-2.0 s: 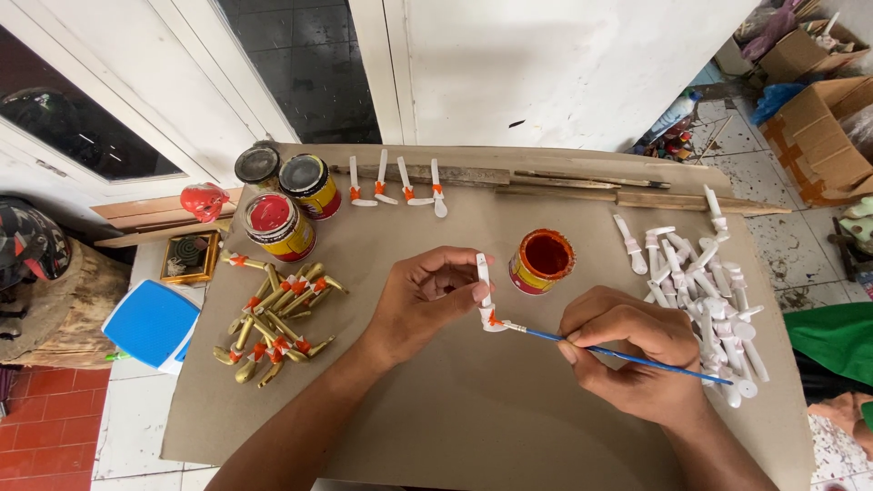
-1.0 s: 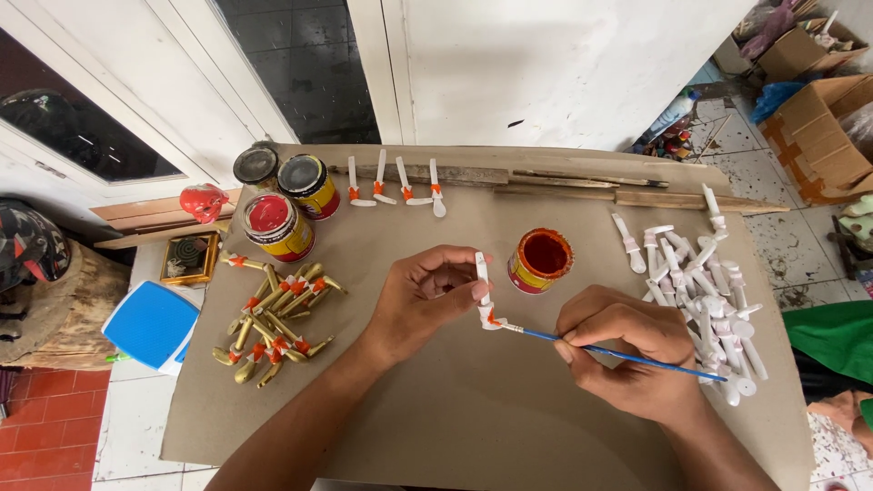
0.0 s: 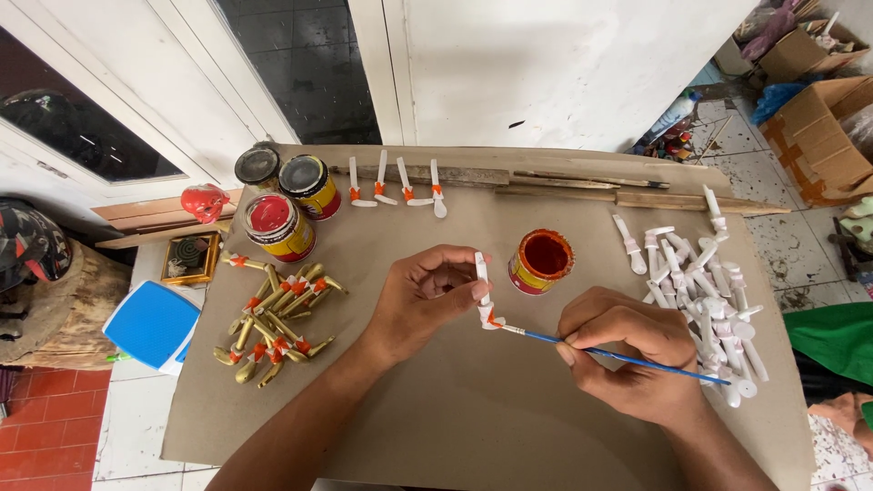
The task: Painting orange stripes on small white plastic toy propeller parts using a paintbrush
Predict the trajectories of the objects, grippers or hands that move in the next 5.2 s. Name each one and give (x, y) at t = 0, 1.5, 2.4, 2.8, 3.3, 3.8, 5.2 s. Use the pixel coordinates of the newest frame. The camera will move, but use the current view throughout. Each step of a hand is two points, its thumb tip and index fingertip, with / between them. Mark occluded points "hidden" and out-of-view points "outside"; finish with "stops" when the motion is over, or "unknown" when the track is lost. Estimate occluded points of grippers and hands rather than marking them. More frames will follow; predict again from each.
thin blue paintbrush: (610, 353) (607, 352) (610, 351) (610, 350) (625, 345) (614, 347) (608, 347)
right hand: (557, 350)/(578, 346) (554, 350)/(576, 346) (556, 347)/(578, 346) (556, 344)/(578, 343) (578, 342)/(599, 338) (565, 344)/(585, 339) (555, 342)/(576, 340)

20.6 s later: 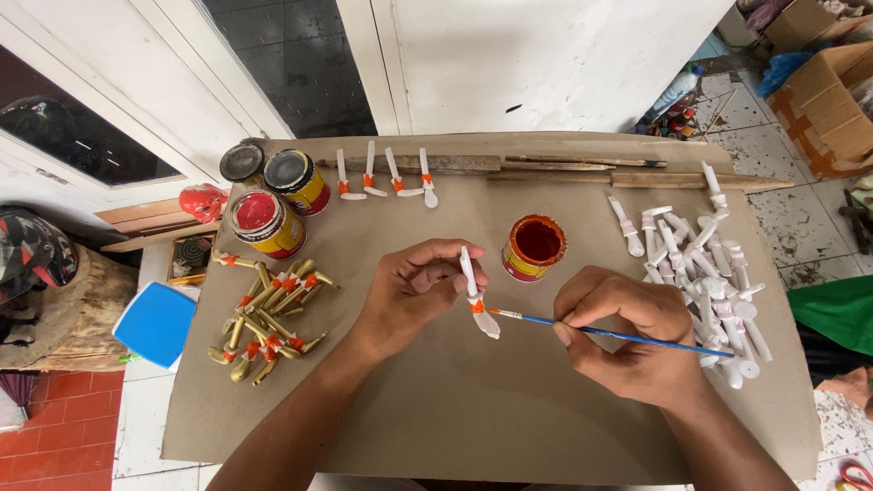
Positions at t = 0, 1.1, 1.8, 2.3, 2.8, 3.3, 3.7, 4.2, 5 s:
white plastic toy part with orange stripe: (473, 295) (473, 292) (457, 278) (467, 277) (478, 293) (462, 314) stops
thin blue paintbrush: (610, 333) (620, 329) (647, 316) (652, 310) (643, 314) (599, 349) (596, 360) stops
left hand: (466, 279)/(481, 256) (460, 278)/(471, 258) (445, 257)/(452, 258) (444, 261)/(453, 268) (448, 269)/(468, 272) (448, 280)/(472, 290) stops
right hand: (554, 328)/(577, 325) (569, 328)/(590, 321) (594, 315)/(621, 311) (609, 309)/(629, 306) (596, 318)/(612, 307) (556, 358)/(570, 340) (545, 365)/(562, 354) stops

